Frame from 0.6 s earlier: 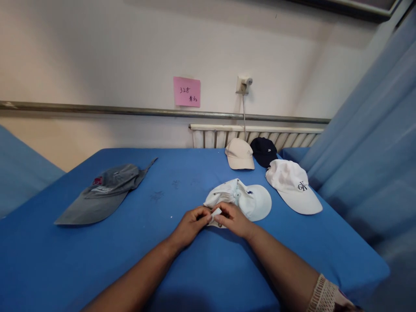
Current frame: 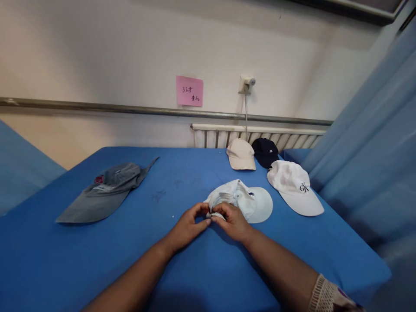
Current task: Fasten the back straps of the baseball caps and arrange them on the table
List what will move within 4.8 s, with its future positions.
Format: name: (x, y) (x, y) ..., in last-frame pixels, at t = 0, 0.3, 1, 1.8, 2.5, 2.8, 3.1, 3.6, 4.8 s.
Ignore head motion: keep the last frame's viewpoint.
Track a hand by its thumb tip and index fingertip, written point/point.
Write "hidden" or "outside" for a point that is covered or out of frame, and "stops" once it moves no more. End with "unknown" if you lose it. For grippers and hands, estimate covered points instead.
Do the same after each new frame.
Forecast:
light blue baseball cap: (239, 200) (239, 201) (237, 200) (236, 202) (236, 201) (234, 202) (227, 211) (225, 209) (120, 160)
left hand: (211, 217)/(212, 211) (209, 219)/(212, 213) (201, 216)/(205, 212) (196, 213)/(200, 213) (210, 224)/(212, 221) (198, 215)/(201, 214) (174, 201)/(175, 187) (210, 217)/(208, 201) (86, 189)/(91, 180)
right hand: (213, 219)/(213, 215) (211, 222)/(213, 216) (213, 223)/(216, 216) (211, 227)/(212, 225) (213, 225)/(211, 220) (214, 224)/(214, 218) (225, 210)/(225, 198) (246, 193)/(248, 190) (220, 216)/(219, 213)

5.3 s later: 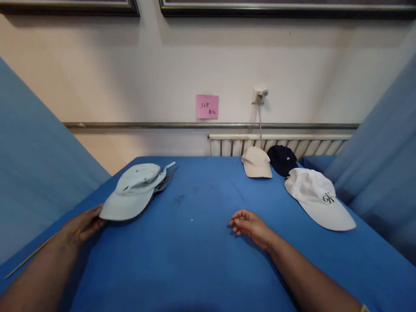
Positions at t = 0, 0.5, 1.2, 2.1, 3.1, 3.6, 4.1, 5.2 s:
light blue baseball cap: (145, 177) (137, 192) stops
beige baseball cap: (256, 162) (256, 162) (238, 165) (229, 198) stops
right hand: (234, 220)/(234, 219) (246, 192)/(250, 189) (261, 179)/(260, 179) (220, 219)/(214, 206) (225, 221)/(221, 217) stops

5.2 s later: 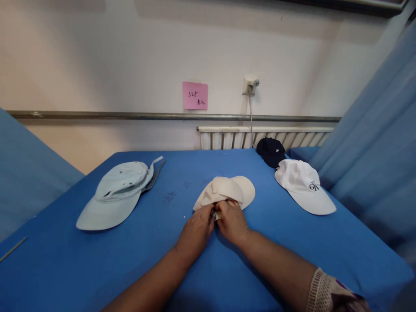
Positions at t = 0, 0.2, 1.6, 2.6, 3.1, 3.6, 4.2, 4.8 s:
left hand: (212, 217)/(217, 210) (212, 217)/(216, 208) (211, 219)/(213, 222) (211, 216)/(216, 214) (209, 214)/(212, 215) (205, 211)/(209, 206) (210, 217)/(212, 217) (206, 213)/(203, 215)

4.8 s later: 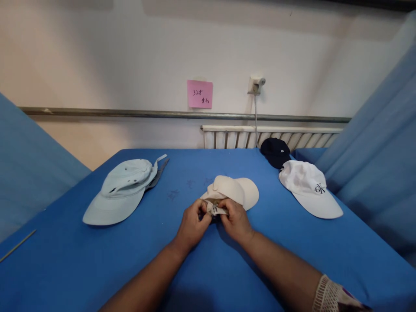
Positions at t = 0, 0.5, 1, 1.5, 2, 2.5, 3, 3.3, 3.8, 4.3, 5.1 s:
left hand: (209, 212)/(206, 214) (221, 219)/(218, 210) (206, 201)/(206, 204) (216, 218)/(218, 215) (213, 218)/(216, 216) (217, 216)/(217, 220) (220, 218)/(217, 222) (220, 219)/(220, 220) (215, 215)/(216, 219) (218, 223)/(217, 228) (214, 225)/(211, 233)
right hand: (224, 213)/(218, 209) (224, 213)/(215, 205) (223, 213)/(213, 205) (224, 214)/(213, 206) (228, 211)/(219, 204) (216, 220)/(215, 211) (215, 223)/(218, 215) (214, 224)/(217, 216) (220, 217)/(215, 214) (217, 227)/(215, 221) (215, 227)/(213, 222)

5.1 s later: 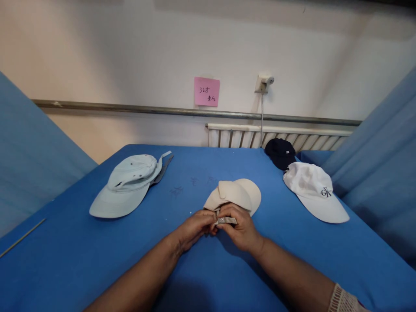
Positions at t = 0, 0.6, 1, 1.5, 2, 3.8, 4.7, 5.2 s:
beige baseball cap: (233, 195) (232, 193) (233, 191) (232, 192) (230, 189) (213, 191) hidden hidden
left hand: (218, 223)/(215, 231) (213, 210)/(207, 219) (221, 212)/(219, 214) (216, 212)/(215, 215) (193, 202)/(194, 212) (199, 188)/(213, 192) unknown
right hand: (219, 225)/(217, 220) (217, 220)/(217, 211) (222, 212)/(219, 213) (221, 215)/(219, 212) (229, 205)/(229, 206) (238, 194)/(235, 192) (224, 208)/(224, 207) (223, 203)/(223, 202)

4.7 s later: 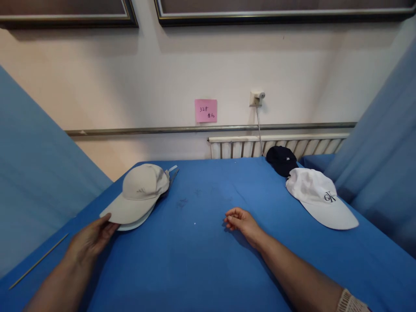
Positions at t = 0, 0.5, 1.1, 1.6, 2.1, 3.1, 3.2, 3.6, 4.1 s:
white CK baseball cap: (319, 197) (319, 197) (315, 187) (256, 180) (234, 189) (232, 194) stops
right hand: (226, 217)/(227, 216) (226, 212)/(226, 211) (312, 193)/(317, 186) (274, 186)/(271, 186) (252, 184)/(252, 186) (235, 202)/(224, 215) (238, 199)/(228, 208) (237, 200)/(232, 200) (232, 206)/(227, 208)

